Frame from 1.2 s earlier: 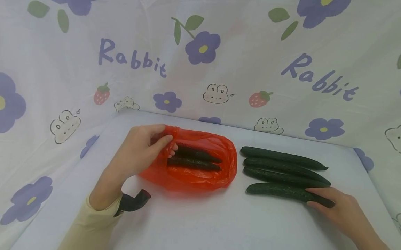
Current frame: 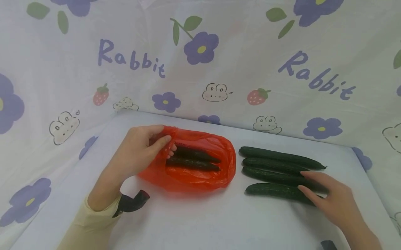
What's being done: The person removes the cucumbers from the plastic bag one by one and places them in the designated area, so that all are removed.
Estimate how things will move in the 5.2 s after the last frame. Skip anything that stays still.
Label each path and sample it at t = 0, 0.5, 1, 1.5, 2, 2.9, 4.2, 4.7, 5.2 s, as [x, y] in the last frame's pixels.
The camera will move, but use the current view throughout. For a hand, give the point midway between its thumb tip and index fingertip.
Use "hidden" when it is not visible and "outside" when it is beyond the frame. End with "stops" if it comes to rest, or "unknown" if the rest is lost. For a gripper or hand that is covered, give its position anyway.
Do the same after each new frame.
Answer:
right hand: [294, 176] [276, 165] [261, 159] [245, 154] [232, 149] [214, 150] [195, 156] [195, 161] [195, 163]

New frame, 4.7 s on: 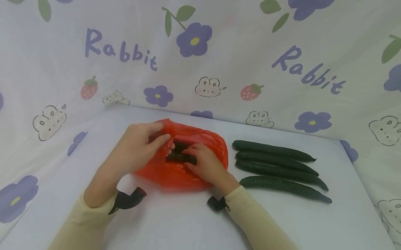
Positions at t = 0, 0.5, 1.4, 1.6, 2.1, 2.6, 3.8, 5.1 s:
slender green cucumber: [176, 158] [176, 159] [175, 155] [175, 155] [177, 149] [182, 150] [205, 153] [232, 157]
right hand: [189, 156] [189, 158] [190, 153] [190, 152] [191, 148] [198, 150] [223, 153] [253, 158]

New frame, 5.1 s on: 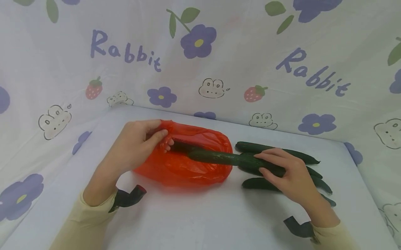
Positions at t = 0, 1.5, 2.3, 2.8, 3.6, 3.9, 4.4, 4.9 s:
slender green cucumber: [236, 160] [279, 185] [284, 206] [286, 209] [287, 207] [287, 208] [283, 210] [283, 210]
right hand: [256, 160] [293, 185] [300, 202] [302, 205] [298, 204] [301, 204] [299, 193] [283, 172]

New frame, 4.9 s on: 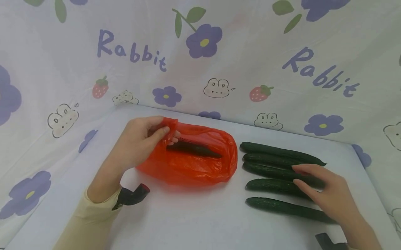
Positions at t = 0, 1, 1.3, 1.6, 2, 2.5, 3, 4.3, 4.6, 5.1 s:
right hand: [289, 172] [257, 153] [253, 149] [248, 146] [237, 145] [225, 145] [213, 145] [200, 147] [197, 147] [195, 146]

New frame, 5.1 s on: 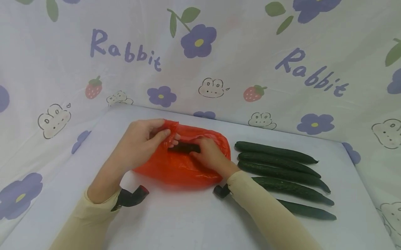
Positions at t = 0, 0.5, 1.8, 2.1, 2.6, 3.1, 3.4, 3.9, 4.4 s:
long green cucumber: [179, 147] [178, 144] [181, 147] [189, 146] [201, 149] [215, 150] [223, 153] [237, 157] [250, 163]
right hand: [191, 146] [191, 143] [200, 145] [209, 143] [221, 148] [235, 151] [244, 155] [256, 158] [268, 166]

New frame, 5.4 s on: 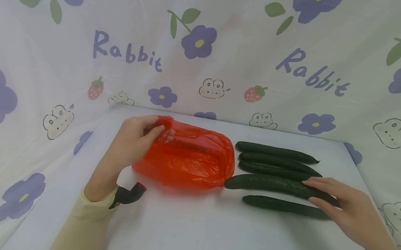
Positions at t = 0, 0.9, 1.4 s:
long green cucumber: [282, 185] [296, 214] [297, 221]
right hand: [298, 185] [311, 211] [306, 217]

